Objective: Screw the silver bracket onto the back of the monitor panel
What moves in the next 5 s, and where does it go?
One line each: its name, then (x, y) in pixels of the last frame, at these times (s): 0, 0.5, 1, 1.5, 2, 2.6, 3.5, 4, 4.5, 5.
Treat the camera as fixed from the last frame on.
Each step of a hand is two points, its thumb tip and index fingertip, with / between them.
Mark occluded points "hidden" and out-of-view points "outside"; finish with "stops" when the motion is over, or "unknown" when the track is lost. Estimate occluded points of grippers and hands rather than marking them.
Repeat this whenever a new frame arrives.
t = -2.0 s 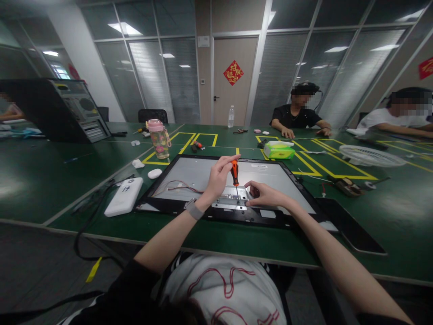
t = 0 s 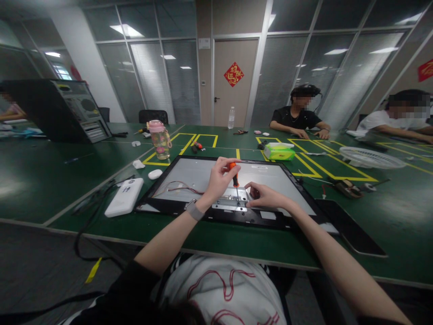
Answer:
orange and black screwdriver: (235, 182) (236, 182) (236, 183) (235, 182) (236, 182) (237, 183) (216, 173) (217, 178) stops
left hand: (239, 167)/(242, 162) (237, 165)/(242, 160) (239, 167)/(242, 162) (233, 162)/(241, 159) (238, 165)/(243, 161) (243, 170)/(245, 163) (219, 161)/(214, 150) (223, 168)/(219, 156) (223, 169)/(220, 157) (224, 171)/(223, 161)

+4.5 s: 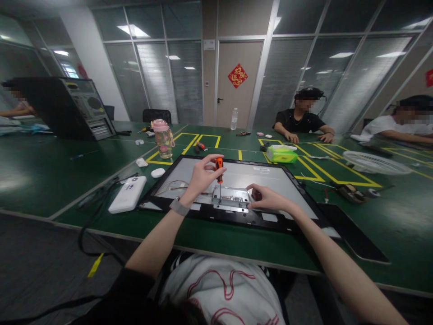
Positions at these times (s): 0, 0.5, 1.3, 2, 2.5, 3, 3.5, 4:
left hand: (226, 169)/(223, 157) (227, 172)/(226, 161) (229, 169)/(226, 162) (218, 161)/(226, 157) (215, 161)/(225, 158) stops

